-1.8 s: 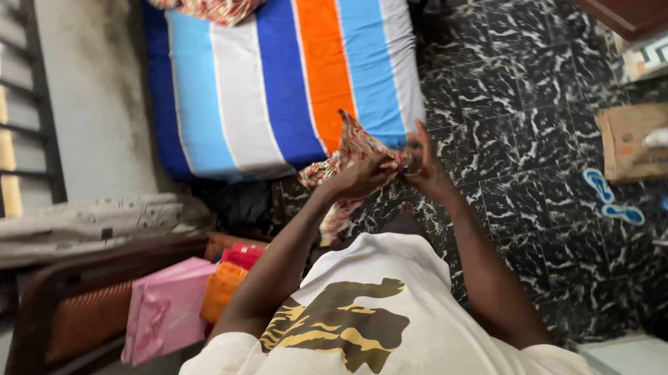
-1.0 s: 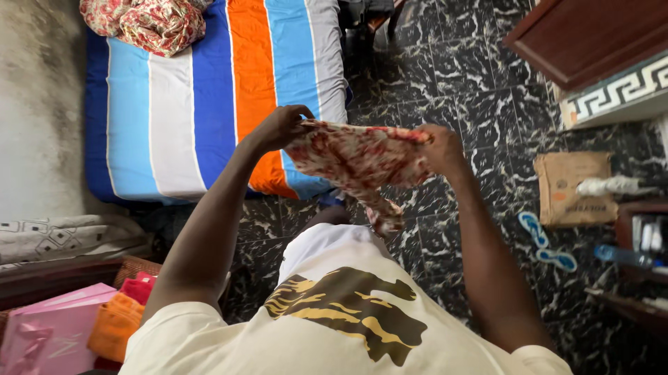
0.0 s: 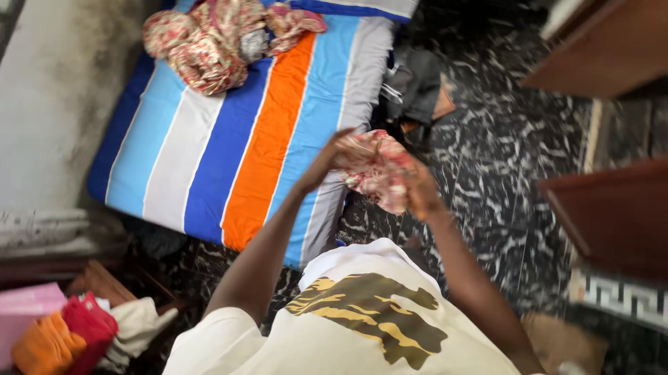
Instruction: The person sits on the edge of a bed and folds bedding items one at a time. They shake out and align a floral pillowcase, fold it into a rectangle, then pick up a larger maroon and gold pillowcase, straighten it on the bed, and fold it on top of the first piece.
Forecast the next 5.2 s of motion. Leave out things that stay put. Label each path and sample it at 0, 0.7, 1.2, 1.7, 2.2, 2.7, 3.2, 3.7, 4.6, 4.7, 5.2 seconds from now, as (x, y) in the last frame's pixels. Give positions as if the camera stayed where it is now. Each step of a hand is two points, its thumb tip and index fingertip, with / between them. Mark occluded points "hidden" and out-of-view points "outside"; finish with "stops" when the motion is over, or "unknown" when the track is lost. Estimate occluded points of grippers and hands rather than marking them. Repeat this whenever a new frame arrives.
red and cream floral pillowcase: (378, 169) (359, 70) outside outside outside outside outside outside outside outside (358, 41)
left hand: (348, 151)/(354, 133) (309, 97)/(312, 74) outside outside outside outside outside outside outside/(330, 8) (356, 3)/(342, 24) (363, 46)/(358, 80)
right hand: (396, 171)/(390, 157) (400, 2)/(386, 12) outside outside outside outside outside outside outside outside (332, 8)/(334, 19)

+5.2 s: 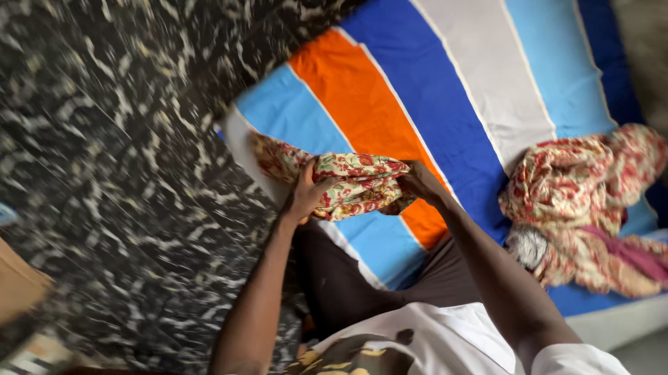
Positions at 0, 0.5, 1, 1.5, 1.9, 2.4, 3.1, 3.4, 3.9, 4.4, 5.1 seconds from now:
red and cream floral pillowcase: (350, 182) (315, 177) (338, 211) (333, 215) (327, 203) (343, 214) (340, 217) (336, 219) (349, 248) (348, 232) (340, 186)
left hand: (335, 182)/(317, 160) (357, 211)/(348, 209) (335, 241)/(339, 225) (317, 232)/(325, 219) (305, 222)/(317, 208) (315, 221)/(328, 209) (314, 217)/(325, 202) (292, 219)/(306, 207) (337, 246)/(349, 226) (356, 259)/(358, 236) (252, 199)/(261, 196)
right hand: (397, 178)/(392, 176) (382, 178)/(385, 186) (368, 216)/(362, 204) (353, 203)/(342, 190) (344, 204)/(331, 193) (347, 186)/(337, 188) (354, 195)/(342, 186) (374, 187)/(364, 191) (368, 226)/(359, 227) (363, 219)/(353, 202) (418, 157)/(400, 152)

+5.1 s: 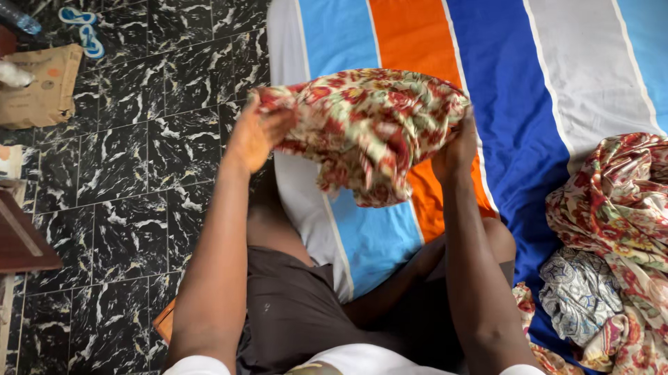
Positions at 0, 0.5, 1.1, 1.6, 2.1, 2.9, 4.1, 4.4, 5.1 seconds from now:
red and cream floral pillowcase: (363, 125) (345, 136) (352, 155) (355, 160) (359, 141) stops
left hand: (262, 102)/(273, 112) (386, 171)/(358, 155) (322, 153)/(315, 153) (322, 160)/(327, 152) (322, 159)/(333, 155) (313, 166)/(315, 156) (353, 175)/(345, 164) (318, 167)/(330, 157) (335, 162)/(338, 152)
right hand: (468, 114)/(448, 103) (422, 124)/(418, 124) (413, 130)/(421, 128) (400, 135)/(413, 128) (351, 174)/(348, 156) (365, 197)/(356, 197) (386, 136)/(383, 130) (370, 154)/(373, 149) (372, 166)/(374, 166)

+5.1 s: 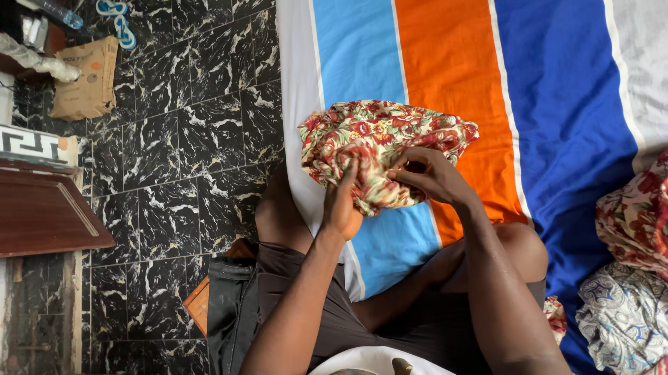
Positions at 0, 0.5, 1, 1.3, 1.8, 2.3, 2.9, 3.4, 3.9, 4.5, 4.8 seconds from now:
red and cream floral pillowcase: (378, 146) (377, 149) (372, 157) (381, 157) (385, 147) (416, 20) (403, 138) (410, 157) (414, 156) (420, 148) (416, 148)
left hand: (352, 165)/(359, 152) (342, 167)/(354, 157) (355, 173)/(360, 155) (318, 169)/(315, 156) (242, 112)/(257, 105) (263, 102)/(274, 94) (345, 213)/(345, 210) (342, 220)/(324, 200) (442, 126)/(436, 114) (399, 94)/(403, 90) (380, 114)/(380, 107)
right hand: (395, 171)/(398, 170) (390, 190)/(388, 184) (396, 173)/(394, 165) (465, 122)/(467, 123) (562, 106)/(577, 99) (624, 39)/(638, 41) (537, 183)/(541, 159) (564, 201)/(569, 194) (455, 120)/(455, 122) (456, 99)/(462, 94) (444, 122)/(442, 130)

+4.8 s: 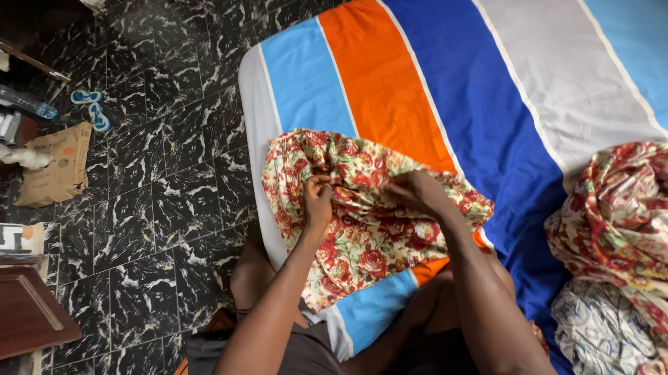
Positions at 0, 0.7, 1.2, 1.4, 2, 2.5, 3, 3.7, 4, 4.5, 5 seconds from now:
left hand: (327, 184)/(326, 178) (353, 182)/(361, 177) (350, 158)/(354, 153) (346, 147)/(352, 145) (341, 157)/(346, 149) (336, 163)/(340, 158) (389, 191)/(383, 179) (348, 180)/(350, 176) (331, 180)/(336, 176) (311, 186)/(309, 174) (332, 185)/(332, 181)
right hand: (381, 187)/(383, 193) (392, 148)/(391, 145) (375, 205)/(369, 190) (385, 176)/(400, 149) (395, 158)/(395, 156) (401, 144)/(389, 151) (406, 151)/(398, 155) (397, 152)/(393, 158) (355, 189)/(372, 188) (369, 172)/(380, 168) (352, 187)/(350, 183)

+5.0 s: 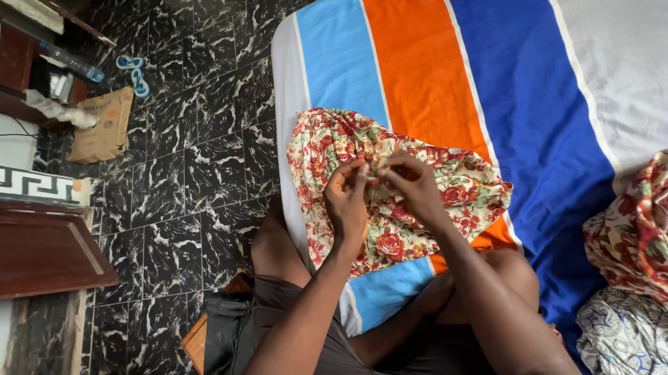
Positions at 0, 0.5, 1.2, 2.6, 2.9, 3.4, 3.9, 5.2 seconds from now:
red and cream floral pillowcase: (381, 195) (381, 197) (381, 198) (380, 201) (379, 201) (373, 199) (357, 218) (351, 207)
left hand: (363, 170)/(364, 165) (382, 180)/(376, 165) (370, 178)/(367, 160) (372, 188)/(369, 172) (349, 172)/(349, 170) (275, 170)/(279, 166) (220, 201)/(218, 196) (414, 251)/(421, 255)
right hand: (385, 173)/(383, 169) (399, 166)/(396, 152) (402, 162)/(408, 154) (399, 175)/(385, 173) (387, 178)/(385, 162) (427, 147)/(422, 137) (441, 176)/(437, 167) (403, 212)/(399, 188)

